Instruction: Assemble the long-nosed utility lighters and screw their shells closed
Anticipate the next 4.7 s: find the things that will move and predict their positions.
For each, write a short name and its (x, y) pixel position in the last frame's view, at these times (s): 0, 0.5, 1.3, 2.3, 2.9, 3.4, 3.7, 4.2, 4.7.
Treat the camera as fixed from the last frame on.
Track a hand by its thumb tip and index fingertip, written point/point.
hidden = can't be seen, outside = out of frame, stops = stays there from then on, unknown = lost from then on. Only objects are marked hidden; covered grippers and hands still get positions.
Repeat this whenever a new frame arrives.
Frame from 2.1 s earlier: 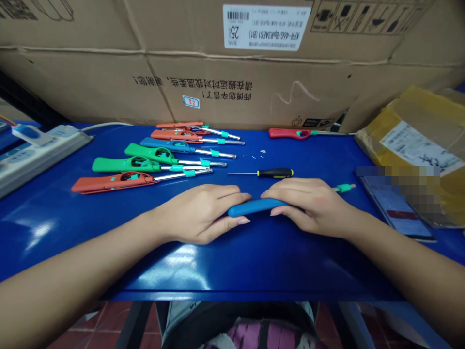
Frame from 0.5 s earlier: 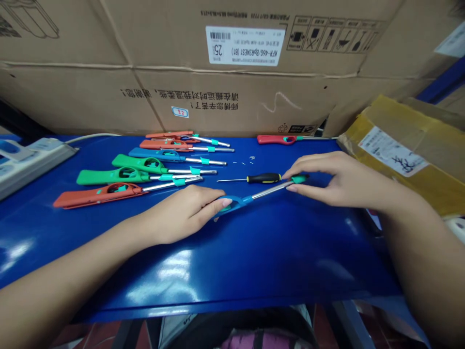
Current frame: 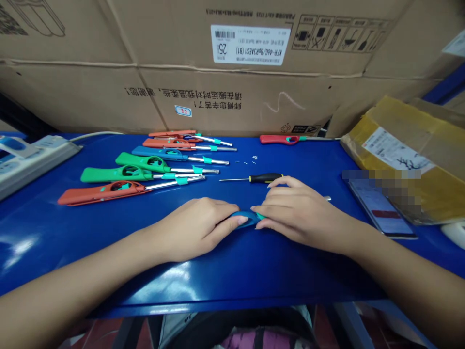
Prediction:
blue utility lighter: (246, 219) (246, 214) (242, 216) (241, 218) (242, 219) (246, 201) (252, 196) (243, 188) (241, 206)
left hand: (247, 219)/(228, 232) (244, 212)/(226, 228) (240, 230)/(241, 208) (239, 230)/(246, 210) (240, 230)/(246, 210) (238, 213)/(241, 187) (239, 207)/(240, 190) (232, 203)/(239, 186) (244, 217)/(238, 213)
right hand: (259, 226)/(252, 215) (266, 213)/(263, 212) (260, 217)/(258, 214) (260, 219)/(256, 217) (260, 219)/(262, 223) (267, 204)/(268, 206) (263, 201)/(261, 190) (251, 193)/(240, 183) (244, 211)/(234, 190)

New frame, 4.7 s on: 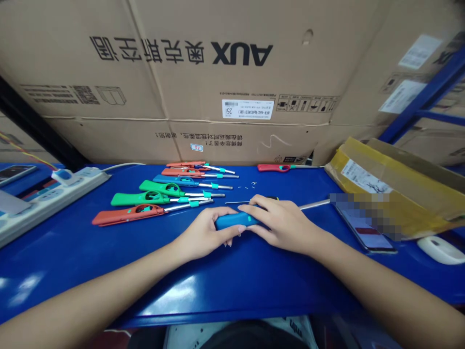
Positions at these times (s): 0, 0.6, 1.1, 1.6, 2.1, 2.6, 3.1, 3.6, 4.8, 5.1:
blue utility lighter: (247, 219) (259, 220) (276, 178) (278, 175) (281, 175) stops
orange lighter body shell: (129, 215) (129, 215) (129, 215) (157, 222) (190, 230) (228, 239) (237, 240) (243, 245) (245, 242) (245, 242)
orange lighter cover shell: hidden hidden hidden hidden hidden hidden (237, 235) (242, 218) stops
metal lighter nozzle with igniter wires: (189, 205) (189, 205) (192, 208) (196, 212) (200, 217) (276, 234) (283, 233) (287, 239) hidden hidden
green lighter trigger: hidden hidden hidden hidden hidden hidden (253, 232) (257, 239) (267, 220) hidden
left hand: (249, 229)/(243, 227) (245, 230)/(250, 223) (222, 208)/(222, 206) unknown
right hand: (248, 226)/(240, 209) (259, 225)/(253, 224) (271, 186)/(269, 183) (277, 177)/(274, 174) (261, 187)/(258, 182) (262, 239)/(265, 242) (266, 240)/(268, 232) (263, 213)/(264, 213) (266, 224)/(268, 222) (260, 228)/(258, 227)

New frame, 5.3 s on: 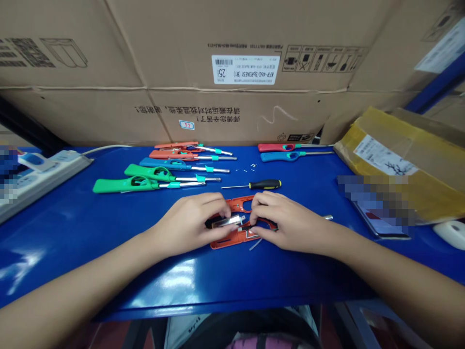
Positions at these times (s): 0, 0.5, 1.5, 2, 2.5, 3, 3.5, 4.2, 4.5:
orange lighter cover shell: (237, 205) (237, 205) (233, 203) (235, 197) (235, 198) (235, 197) (235, 195) (239, 196) (239, 196)
metal lighter nozzle with igniter wires: (309, 221) (291, 213) (294, 201) (298, 202) (300, 211) (296, 199) (298, 214) (313, 211) (313, 211)
left hand: (234, 225)/(227, 221) (234, 231)/(229, 227) (217, 202)/(218, 202) (219, 194)/(218, 195) (221, 194)/(216, 195) (221, 193)/(215, 195) (218, 189)/(215, 189) (238, 205)/(239, 200) (248, 211)/(247, 207)
right hand: (254, 231)/(253, 228) (261, 207)/(261, 204) (277, 201)/(280, 202) (281, 202)/(281, 201) (286, 212)/(285, 214) (285, 201)/(285, 200) (281, 208)/(282, 203) (261, 193)/(263, 195) (264, 199)/(258, 190)

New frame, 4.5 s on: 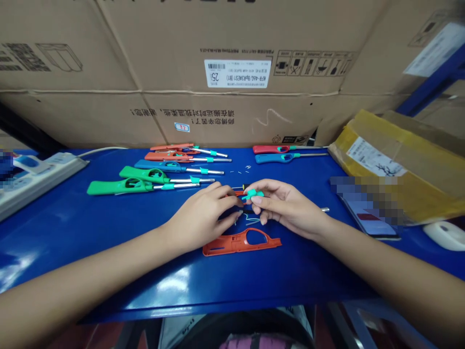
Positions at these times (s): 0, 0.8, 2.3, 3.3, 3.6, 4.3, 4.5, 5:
orange lighter body shell: (238, 243) (238, 243) (248, 238) (245, 222) (244, 223) (235, 225) stops
metal lighter nozzle with igniter wires: (304, 212) (304, 212) (299, 223) (297, 224) (288, 229) (274, 221) hidden hidden
green lighter trigger: (254, 195) (265, 184) (274, 195) (286, 216) (263, 205) (255, 202) (252, 207) (256, 214)
left hand: (239, 213)/(240, 209) (248, 209)/(248, 210) (246, 230)/(252, 226) (240, 223)/(246, 219) (241, 226)/(248, 221) (237, 214)/(242, 208) (237, 214)/(241, 209) (238, 214)/(244, 211)
right hand: (252, 201)/(248, 192) (261, 193)/(259, 180) (273, 193)/(267, 200) (280, 234)/(282, 230) (266, 213)/(247, 204) (253, 210)/(242, 196) (254, 216)/(240, 201) (257, 224)/(243, 210)

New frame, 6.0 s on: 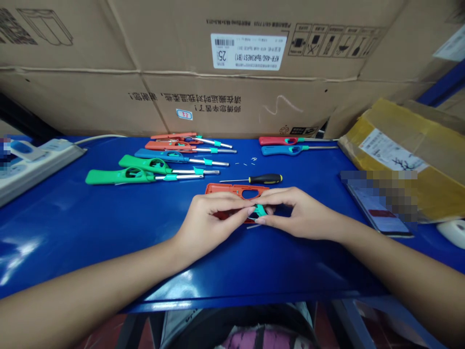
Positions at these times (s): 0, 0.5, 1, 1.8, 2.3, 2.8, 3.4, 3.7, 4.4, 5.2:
orange lighter body shell: (246, 221) (246, 221) (246, 221) (246, 221) (246, 221) (246, 221) (229, 217) (229, 217) (233, 223) (238, 222)
metal lighter nozzle with igniter wires: hidden hidden hidden (314, 215) (307, 214) hidden hidden hidden (300, 215) (300, 215)
green lighter trigger: (259, 210) (258, 206) (261, 209) (261, 213) (253, 214) (252, 215) (252, 211) (252, 211) (251, 218) (251, 218)
left hand: (253, 211)/(260, 207) (246, 205)/(253, 200) (247, 208)/(254, 203) (247, 223)/(255, 214) (241, 221)/(243, 217) (238, 219)/(244, 214) (236, 237)/(241, 204) (229, 228)/(234, 203) (234, 232)/(239, 215) (235, 230)/(241, 218)
right hand: (256, 222)/(245, 211) (255, 217)/(253, 199) (256, 203)/(259, 202) (254, 205)/(258, 205) (254, 217)/(245, 213) (254, 223)/(248, 214) (253, 218)/(248, 211) (253, 217)/(248, 210) (253, 224)/(246, 223) (255, 221)/(248, 221)

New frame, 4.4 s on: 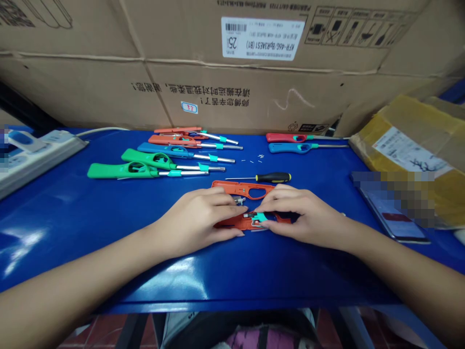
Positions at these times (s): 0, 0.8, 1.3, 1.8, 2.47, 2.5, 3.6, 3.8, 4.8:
orange lighter body shell: (241, 223) (246, 223) (249, 221) stops
metal lighter nozzle with igniter wires: (314, 217) (314, 217) (314, 217) (302, 222) hidden hidden (314, 217) (314, 212) (312, 210)
left hand: (241, 232)/(247, 214) (243, 230)/(248, 217) (244, 230)/(249, 218) (246, 230)/(254, 219) (246, 230)/(252, 219) (245, 230)/(253, 219) (242, 228)/(258, 213) (240, 228)/(258, 216) (242, 231)/(258, 217)
right hand: (263, 225)/(254, 223) (264, 222)/(256, 221) (278, 209)/(279, 213) (276, 220)/(276, 226) (279, 218)/(277, 222) (279, 218)/(277, 222) (299, 225)/(298, 217) (297, 218)/(299, 218) (296, 218)/(300, 221)

